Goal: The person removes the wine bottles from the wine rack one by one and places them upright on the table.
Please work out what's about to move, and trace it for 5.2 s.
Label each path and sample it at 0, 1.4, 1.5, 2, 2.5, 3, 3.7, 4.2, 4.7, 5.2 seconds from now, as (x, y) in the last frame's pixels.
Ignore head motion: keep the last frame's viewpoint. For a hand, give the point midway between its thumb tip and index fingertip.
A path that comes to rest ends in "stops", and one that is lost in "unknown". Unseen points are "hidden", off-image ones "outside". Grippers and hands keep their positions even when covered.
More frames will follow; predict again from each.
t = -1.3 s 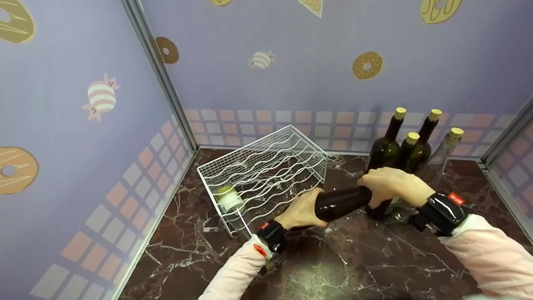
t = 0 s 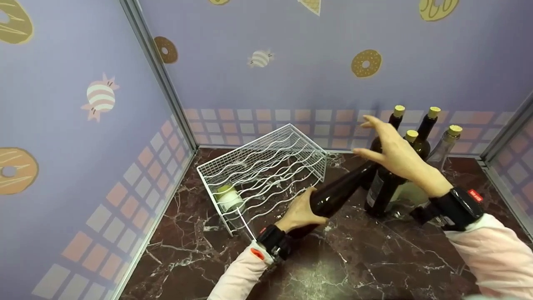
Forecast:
tall dark brown wine bottle: (333, 198) (342, 198) (343, 200) (366, 205) (405, 205) (429, 207) (437, 208) stops
left hand: (319, 203) (337, 208) (339, 209) (336, 208) (323, 202) (319, 200) stops
right hand: (359, 133) (345, 145) (347, 146) (368, 149) (415, 153) (447, 157) (458, 160) (455, 161) (457, 160) (471, 148)

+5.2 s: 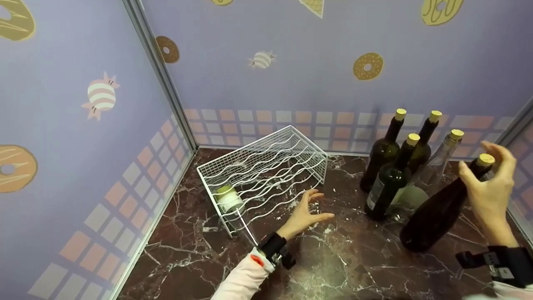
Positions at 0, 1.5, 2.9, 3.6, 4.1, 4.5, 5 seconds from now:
clear wine bottle with white and green label: (236, 215) (236, 215) (236, 215) (236, 215) (244, 216) (250, 214) (267, 216)
left hand: (317, 200) (239, 160) (203, 186) stops
right hand: (473, 153) (316, 193) (253, 222) (250, 237) (254, 232) (265, 230) (293, 228)

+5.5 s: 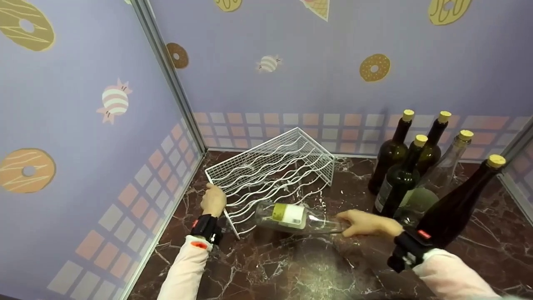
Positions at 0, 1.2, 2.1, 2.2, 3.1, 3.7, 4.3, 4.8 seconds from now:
clear wine bottle with white and green label: (303, 219) (335, 201) (341, 199) (342, 199) (341, 198) (340, 199) (339, 200) (339, 195)
left hand: (211, 186) (211, 186) (299, 191) (308, 193) (334, 197) (336, 202) (336, 204) (332, 200)
right hand: (340, 228) (377, 189) (381, 180) (381, 181) (374, 180) (373, 182) (354, 189) (344, 149)

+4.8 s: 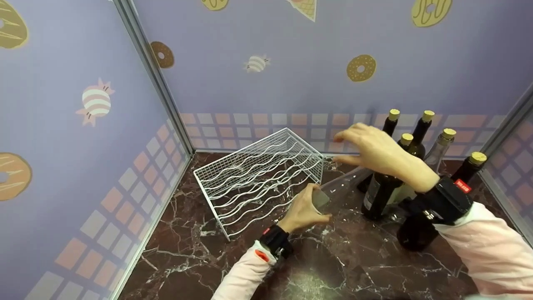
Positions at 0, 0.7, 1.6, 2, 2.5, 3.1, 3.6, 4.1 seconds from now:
clear wine bottle with white and green label: (329, 194) (327, 189) (339, 196) (347, 200) (369, 207) (393, 208) (398, 207) (397, 206)
left hand: (322, 199) (324, 196) (337, 202) (344, 206) (333, 200) (327, 197) stops
right hand: (333, 149) (351, 132) (338, 153) (348, 159) (371, 163) (396, 166) (406, 166) (405, 167)

